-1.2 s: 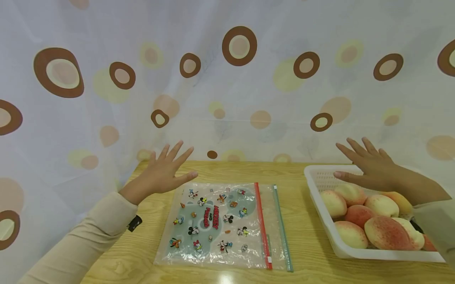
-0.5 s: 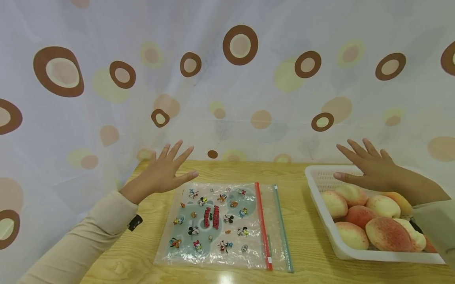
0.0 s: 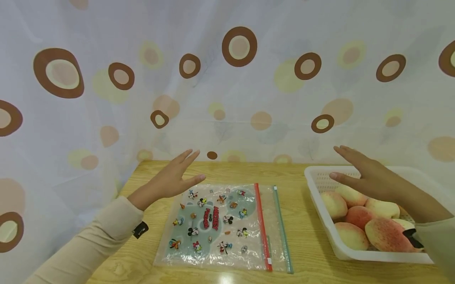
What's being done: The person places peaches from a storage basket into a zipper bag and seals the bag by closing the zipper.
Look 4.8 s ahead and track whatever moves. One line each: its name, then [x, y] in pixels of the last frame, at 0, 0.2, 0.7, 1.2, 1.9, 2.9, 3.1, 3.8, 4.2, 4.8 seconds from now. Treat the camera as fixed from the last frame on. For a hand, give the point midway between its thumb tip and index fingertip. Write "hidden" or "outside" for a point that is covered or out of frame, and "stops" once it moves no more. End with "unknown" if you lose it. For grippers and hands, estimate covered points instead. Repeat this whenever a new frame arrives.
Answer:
left hand: [209, 163] [214, 168] [228, 180] [236, 189] [259, 210] [266, 215] [264, 215] [258, 213] stops
right hand: [334, 161] [327, 168] [297, 202] [288, 223] [289, 229] [288, 233] [289, 233] [287, 233] [285, 230] [275, 220]

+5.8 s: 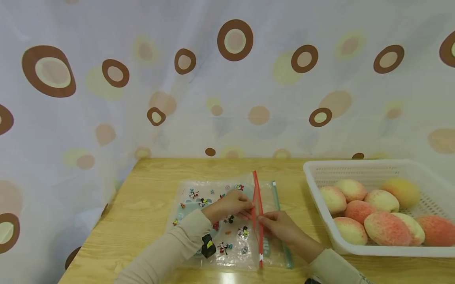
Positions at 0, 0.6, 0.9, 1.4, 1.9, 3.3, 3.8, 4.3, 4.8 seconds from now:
left hand: [260, 205] [250, 205] [239, 204] [218, 195] [222, 195] [246, 199] stops
right hand: [261, 217] [261, 216] [264, 215] [268, 218] [269, 218] [263, 218] [271, 218] [284, 206] [325, 186]

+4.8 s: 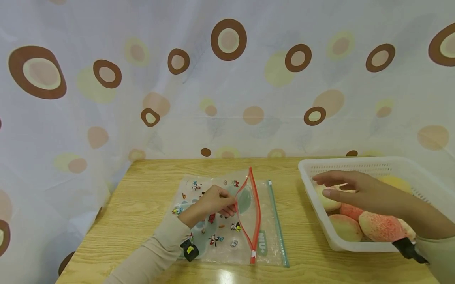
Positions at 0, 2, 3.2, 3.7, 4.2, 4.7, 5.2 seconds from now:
red and cream peach: [382, 226] [382, 223] [365, 194] [344, 193] [306, 191] [276, 201] [261, 198]
right hand: [320, 184] [368, 216] [359, 188] [340, 187] [306, 183] [281, 193] [265, 192]

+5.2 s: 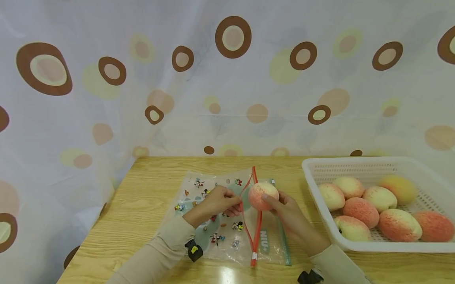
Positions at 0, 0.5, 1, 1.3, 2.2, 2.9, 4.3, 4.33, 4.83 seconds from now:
red and cream peach: [264, 196] [259, 196] [259, 197] [259, 198] [246, 194] [237, 194] stops
left hand: [247, 201] [247, 200] [247, 198] [247, 197] [246, 186] [246, 191] [244, 194] stops
right hand: [268, 191] [263, 190] [263, 190] [264, 190] [263, 194] [266, 194] [311, 164] [312, 166] [332, 195]

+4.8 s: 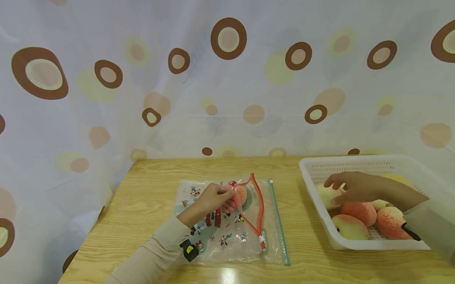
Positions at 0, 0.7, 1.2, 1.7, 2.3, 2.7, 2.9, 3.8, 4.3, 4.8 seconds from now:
pale yellow peach with pink blush: [350, 228] [350, 228] [350, 227] [351, 227] [348, 223] [351, 210] [349, 202] [301, 193] [276, 198] [262, 204]
right hand: [329, 194] [338, 217] unknown

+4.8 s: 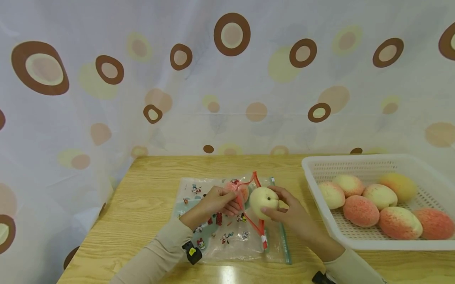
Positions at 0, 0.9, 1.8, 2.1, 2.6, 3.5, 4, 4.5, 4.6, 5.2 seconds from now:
clear cartoon-print bag with red zipper: [222, 218] [221, 217] [221, 217] [221, 217] [221, 218] [206, 201] [209, 201] [216, 207] [216, 207] [218, 210]
red and cream peach: [237, 192] [237, 192] [237, 192] [237, 192] [237, 192] [194, 205] [192, 198] [190, 192] stops
pale yellow peach with pink blush: [264, 203] [250, 214] [248, 213] [248, 213] [248, 213] [193, 222] [184, 219] [195, 216] stops
left hand: [245, 196] [245, 193] [246, 193] [247, 194] [245, 195] [208, 163] [223, 168] [239, 188] [239, 190] [242, 195]
right hand: [268, 194] [262, 203] [269, 212] [267, 213] [266, 212] [248, 207] [255, 204] [266, 214] stops

